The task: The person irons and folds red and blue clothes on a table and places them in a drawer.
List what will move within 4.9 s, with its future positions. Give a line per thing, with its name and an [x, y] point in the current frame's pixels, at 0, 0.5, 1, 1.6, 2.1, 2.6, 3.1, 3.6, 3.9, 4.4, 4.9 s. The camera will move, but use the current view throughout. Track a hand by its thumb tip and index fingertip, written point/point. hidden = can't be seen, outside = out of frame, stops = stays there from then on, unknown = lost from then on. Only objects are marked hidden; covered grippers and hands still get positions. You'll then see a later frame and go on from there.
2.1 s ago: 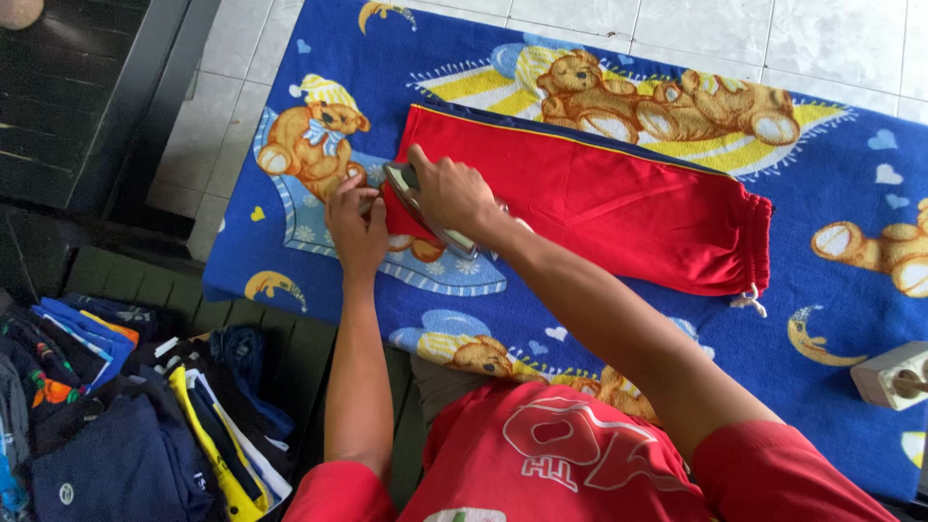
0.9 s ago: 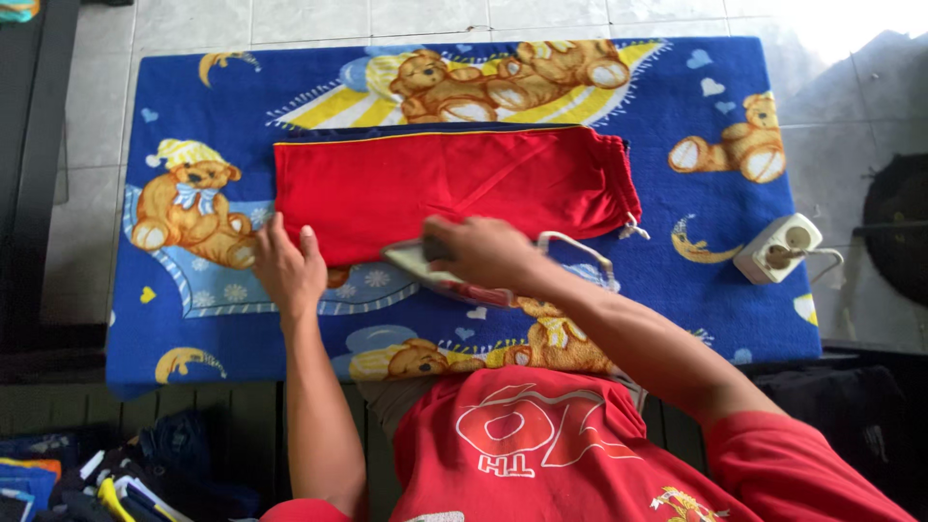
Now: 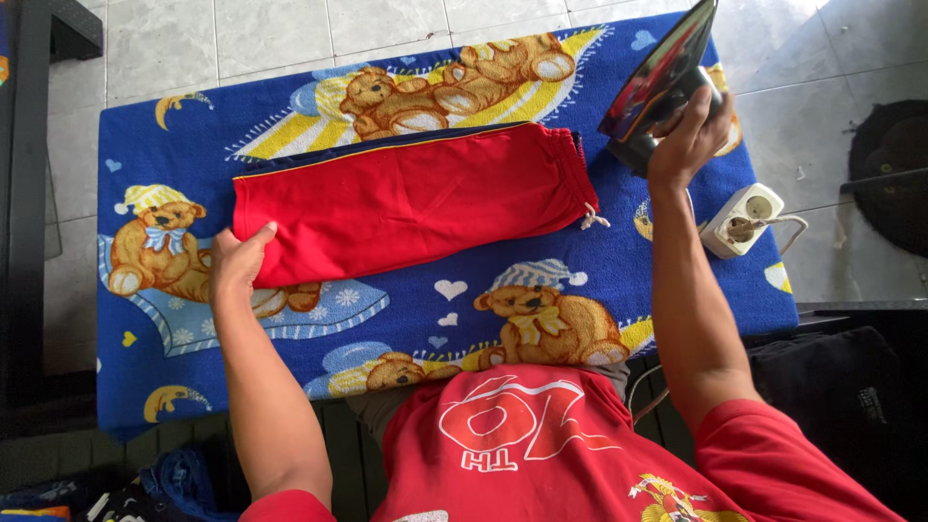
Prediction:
red and navy track pants: [413, 200] [460, 207] [500, 212] [475, 195] [443, 202] [451, 215] [447, 218] [442, 225] [446, 220] [452, 217] [459, 218]
electric clothes iron: [661, 94] [674, 159] [670, 169] [646, 141] stops
left hand: [274, 221]/[258, 226] [400, 180]/[380, 178] [593, 217]/[562, 172] [414, 195]/[378, 194] [394, 214]/[391, 203] [434, 311]/[440, 336] [397, 190]/[368, 189] [389, 180]/[350, 162] [386, 168]/[365, 173] [428, 136]/[427, 124] [434, 154]/[435, 139]
right hand: [709, 88]/[693, 91] [704, 184]/[694, 175] [696, 200]/[704, 191] [535, 213]/[584, 190] [515, 166]/[524, 149] [470, 125]/[493, 90] [433, 276]/[443, 215] [460, 170]/[481, 135] [489, 132]/[497, 135] [481, 130]/[484, 126] [493, 124]/[497, 123]

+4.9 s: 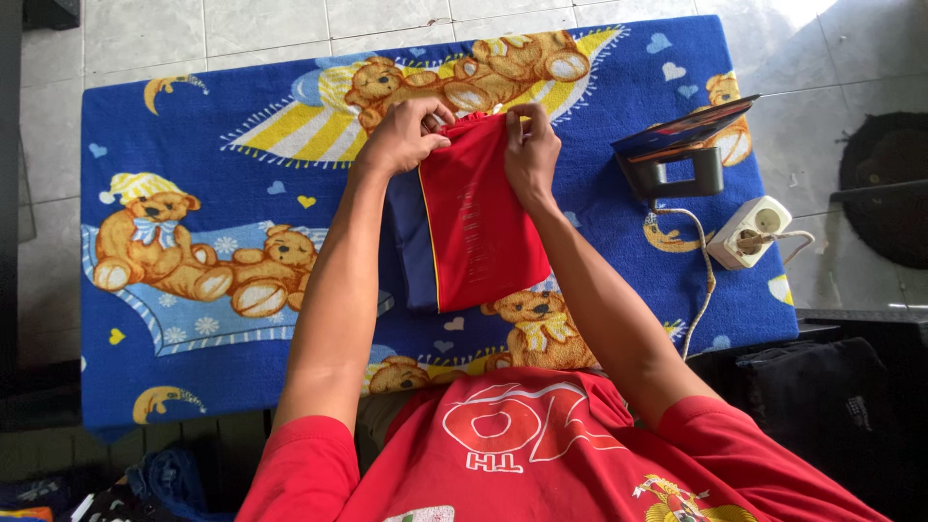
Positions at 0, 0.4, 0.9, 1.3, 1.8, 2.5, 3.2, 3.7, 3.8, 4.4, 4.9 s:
electric clothes iron: [679, 149] [679, 149] [679, 149] [679, 149] [679, 149] [679, 149] [498, 255] [487, 270] [475, 271] [480, 282] [477, 292]
left hand: [445, 142]/[447, 124] [449, 163]/[438, 142] [432, 139]/[420, 137] [466, 212]/[447, 177] [454, 221]/[430, 171] [488, 279]/[453, 227] [419, 318]/[402, 325] [418, 319]/[407, 326] [417, 319]/[406, 326] [417, 322]/[407, 326] [407, 324]/[403, 324]
right hand: [512, 113]/[516, 113] [505, 152]/[510, 127] [461, 188]/[498, 128] [469, 212]/[480, 161] [459, 243]/[468, 179] [638, 201]/[707, 204] [483, 245]/[486, 224] [461, 272]/[479, 243] [450, 270]/[470, 242] [457, 287]/[472, 256] [460, 303]/[470, 270]

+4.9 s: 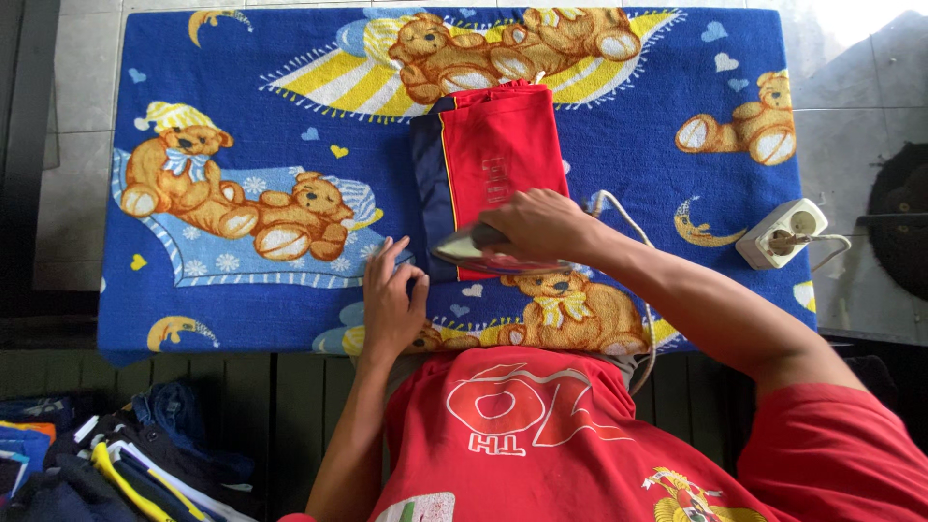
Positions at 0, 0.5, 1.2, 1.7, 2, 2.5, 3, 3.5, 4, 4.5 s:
electric clothes iron: [500, 249] [497, 248] [507, 209] [486, 168] [523, 159] [510, 146] [526, 122] [542, 139] [567, 164] [467, 146]
left hand: [425, 277]/[420, 277] [418, 187]/[403, 194] [417, 179]/[400, 166] [508, 263]/[493, 234] [505, 240]/[488, 214] [508, 226]/[465, 175] [506, 230]/[465, 177] [520, 221]/[461, 155] [521, 221]/[462, 159] [511, 250]/[480, 196]
right hand: [482, 258]/[494, 230] [479, 263]/[483, 234] [482, 212]/[502, 187] [464, 164]/[486, 143] [503, 157]/[527, 133] [493, 146]/[511, 123] [503, 100]/[531, 90] [534, 95]/[562, 88] [557, 125]/[590, 119] [434, 153]/[450, 119]

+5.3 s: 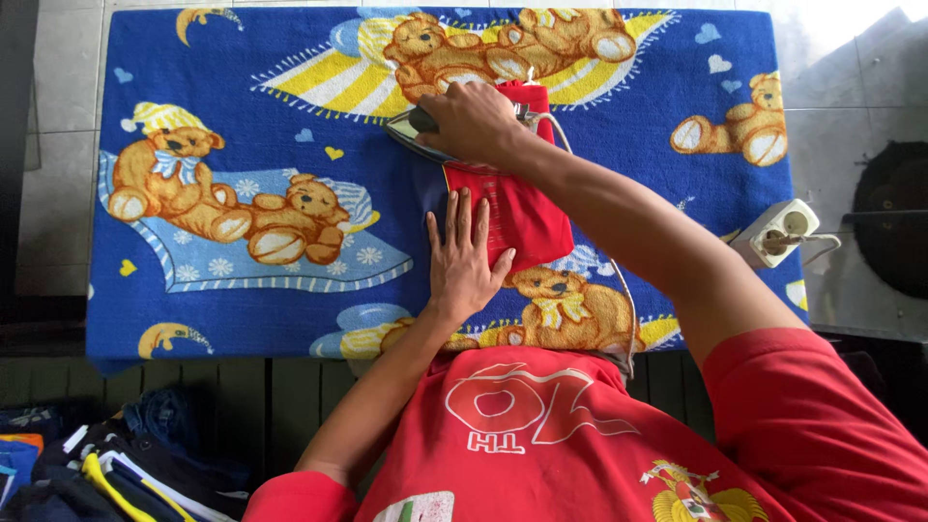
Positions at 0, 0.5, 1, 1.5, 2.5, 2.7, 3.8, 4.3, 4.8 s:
electric clothes iron: [451, 133] [479, 155] [512, 179] [512, 200] [523, 254] [544, 192] [546, 183] [559, 175] [560, 169]
left hand: [512, 251]/[481, 196] [516, 264]/[491, 214] [421, 165]/[431, 162] [439, 46]/[490, 100] [437, 67]/[488, 106] [419, 112]/[466, 102] [503, 183]/[487, 135] stops
right hand: [417, 142]/[432, 112] [448, 159]/[466, 129] [484, 190]/[497, 160] [490, 204]/[505, 179] [507, 260]/[514, 239] [526, 175]/[556, 169] [548, 148]/[577, 150] [558, 132]/[591, 132] [559, 125]/[593, 125]

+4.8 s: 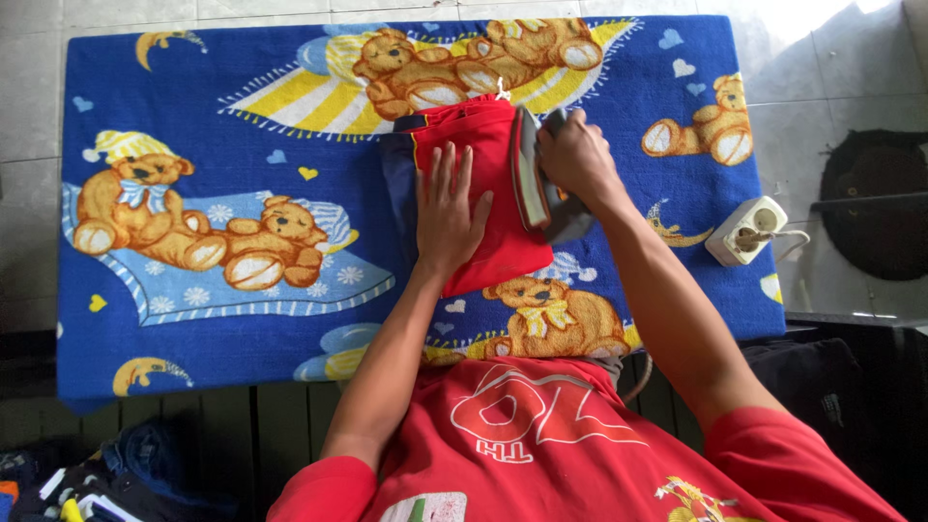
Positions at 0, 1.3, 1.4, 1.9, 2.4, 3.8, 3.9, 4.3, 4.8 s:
electric clothes iron: [544, 174] [479, 171] [467, 175] [502, 189] [497, 214] [512, 260] [520, 256] [459, 271] [524, 207]
left hand: [490, 192]/[467, 146] [534, 283]/[548, 232] [533, 281]/[548, 233] [523, 297]/[534, 248] [522, 323]/[538, 274] [450, 180]/[461, 142] [450, 179]/[460, 141] [448, 180]/[458, 142] [442, 173]/[453, 130]
right hand: [541, 132]/[573, 129] [453, 185]/[469, 152] [445, 189]/[457, 157] [486, 201]/[495, 176] [483, 222]/[487, 200] [488, 278]/[491, 250] [508, 275]/[520, 249] [433, 300]/[439, 259] [502, 206]/[525, 188]

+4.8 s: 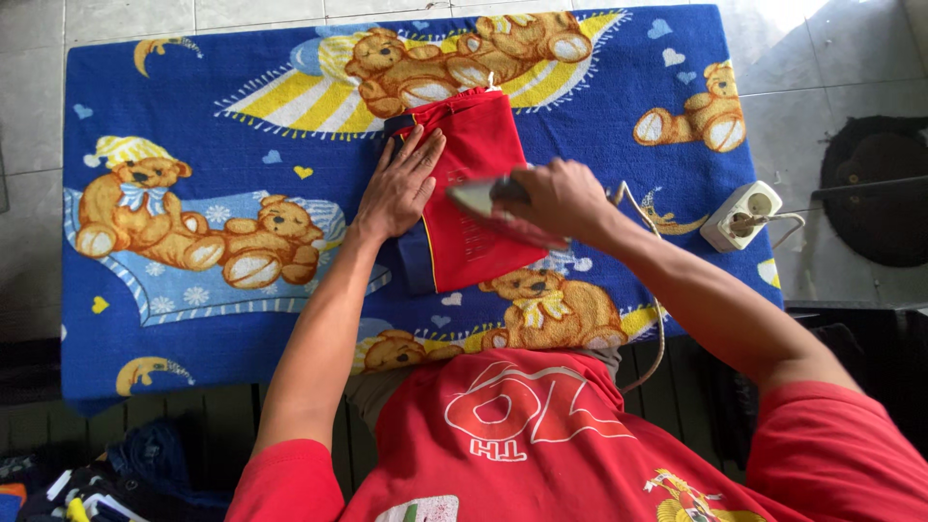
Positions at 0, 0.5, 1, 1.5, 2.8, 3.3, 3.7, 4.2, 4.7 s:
red and navy track pants: [463, 191] [463, 191] [463, 191] [463, 191] [463, 191] [463, 191] [438, 181] [437, 242] [429, 201]
electric clothes iron: [515, 207] [536, 177] [511, 144] [517, 162] [622, 156] [618, 148] stops
left hand: [435, 180]/[442, 138] [460, 197]/[440, 143] [473, 188]/[446, 139] [474, 195]/[443, 147] [509, 268]/[508, 258] [501, 258]/[509, 241] [461, 226]/[457, 196] [337, 206]/[347, 182] [345, 163]/[345, 161]
right hand: [494, 209]/[516, 189] [530, 142]/[554, 142] [507, 95]/[535, 93] [510, 116]/[541, 112] [621, 177]/[633, 183] [611, 240]/[650, 242] [490, 224]/[537, 137] [486, 215]/[484, 177] [440, 130]/[455, 121]

